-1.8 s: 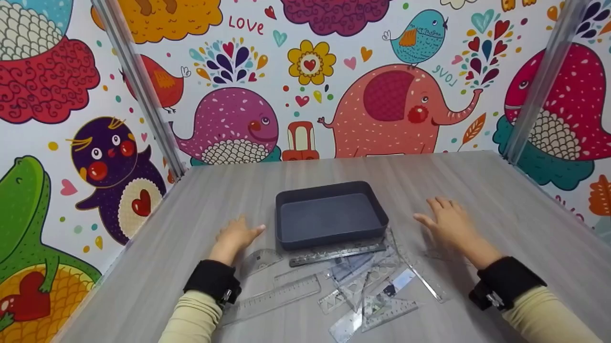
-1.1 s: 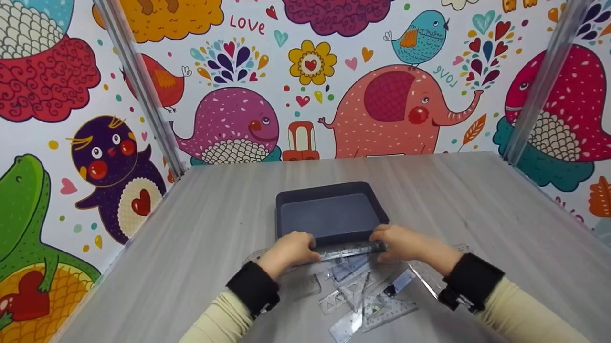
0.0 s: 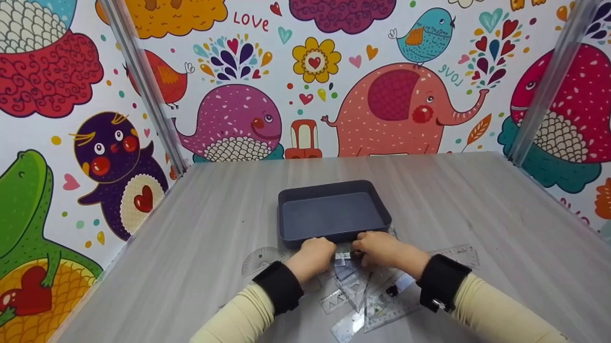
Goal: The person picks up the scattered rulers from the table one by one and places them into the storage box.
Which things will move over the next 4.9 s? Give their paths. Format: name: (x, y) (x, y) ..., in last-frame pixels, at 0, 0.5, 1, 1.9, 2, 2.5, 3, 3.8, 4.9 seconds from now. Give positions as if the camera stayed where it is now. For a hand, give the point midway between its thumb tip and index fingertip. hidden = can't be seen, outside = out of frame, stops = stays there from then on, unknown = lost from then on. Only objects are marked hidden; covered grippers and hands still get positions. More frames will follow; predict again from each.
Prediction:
clear straight ruler: (344, 252) (344, 253) (345, 252) (351, 237) (353, 228) (343, 196) (339, 206) (333, 222) (333, 222)
left hand: (326, 266) (328, 264) (338, 257) (321, 243) (324, 232) (320, 202) (320, 211) (314, 209) (331, 288)

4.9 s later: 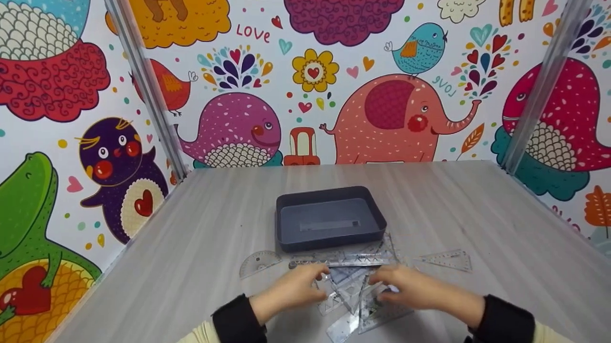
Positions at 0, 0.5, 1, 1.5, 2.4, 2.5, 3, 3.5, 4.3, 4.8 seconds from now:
clear narrow set square: (382, 313) (382, 313) (378, 316) (373, 313) (364, 297) (363, 293) (360, 271) (352, 235) (333, 215) (336, 222)
left hand: (327, 290) (334, 328) (337, 328) (352, 316) (348, 300) (346, 297) (341, 280) (334, 238) (317, 217) (323, 222)
right hand: (374, 295) (368, 324) (367, 322) (365, 317) (369, 298) (374, 294) (380, 271) (370, 233) (347, 211) (354, 218)

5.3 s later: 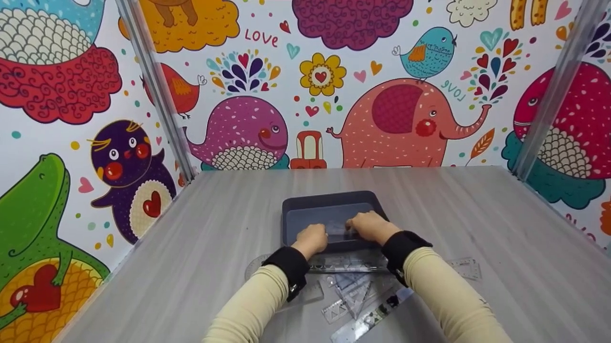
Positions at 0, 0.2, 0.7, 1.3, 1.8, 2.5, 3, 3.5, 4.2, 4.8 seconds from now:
left hand: (325, 238) (323, 240) (324, 230) (328, 264) (335, 282) (331, 283) (324, 278) (321, 274) stops
right hand: (352, 234) (352, 233) (356, 219) (373, 255) (361, 286) (358, 281) (361, 271) (362, 269) (365, 269) (367, 264)

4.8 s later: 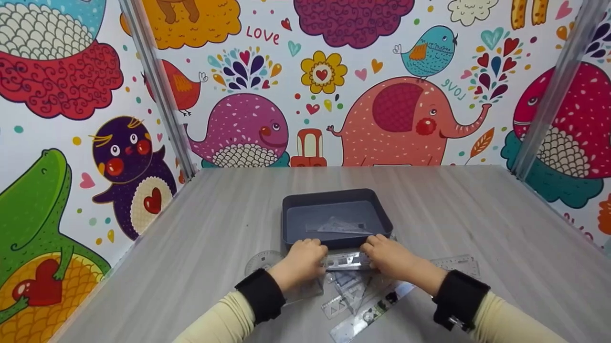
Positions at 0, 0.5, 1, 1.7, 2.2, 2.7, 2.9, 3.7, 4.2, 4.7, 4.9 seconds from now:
clear stencil ruler: (344, 259) (343, 244) (341, 217) (336, 225) stops
left hand: (322, 267) (319, 252) (320, 226) (319, 229) (320, 228) (317, 214) (313, 211) (316, 255) (320, 265) (321, 274) (321, 276)
right hand: (367, 261) (367, 247) (362, 220) (355, 226) (353, 229) (357, 209) (362, 206) (362, 258) (359, 267) stops

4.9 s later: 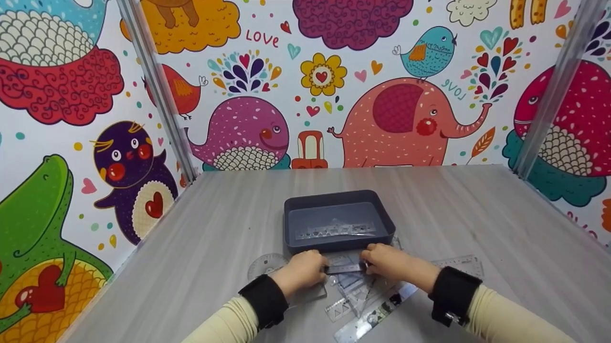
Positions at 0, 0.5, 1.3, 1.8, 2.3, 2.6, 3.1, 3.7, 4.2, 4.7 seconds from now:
steel ruler: (345, 269) (345, 269) (347, 268) (349, 250) (338, 225) (334, 217) (330, 220) (330, 231) stops
left hand: (324, 279) (324, 278) (326, 273) (327, 258) (318, 234) (314, 224) (311, 223) (309, 227) (308, 229) (310, 239)
right hand: (365, 271) (368, 274) (370, 271) (373, 252) (360, 226) (354, 219) (349, 222) (352, 228) (355, 223) (359, 233)

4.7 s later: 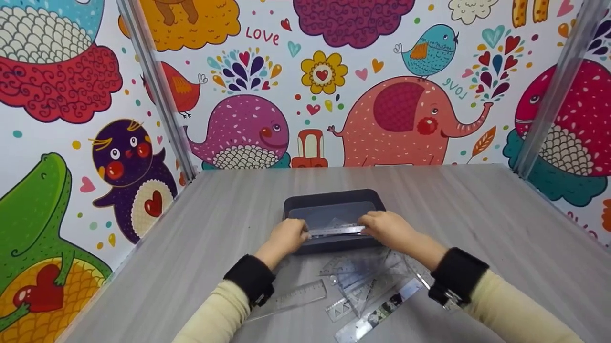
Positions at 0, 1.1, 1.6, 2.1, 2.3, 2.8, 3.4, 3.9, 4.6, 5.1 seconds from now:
bluish clear set square: (355, 280) (355, 280) (352, 278) (351, 278) (352, 277) (352, 276) (351, 276) (354, 275) (352, 261) (347, 228)
left hand: (310, 238) (335, 294) (340, 293) (339, 293) (340, 292) (339, 293) (341, 294) (346, 302) (341, 272) (336, 231)
right hand: (359, 233) (366, 299) (363, 291) (362, 292) (362, 291) (365, 294) (362, 295) (364, 292) (361, 272) (355, 231)

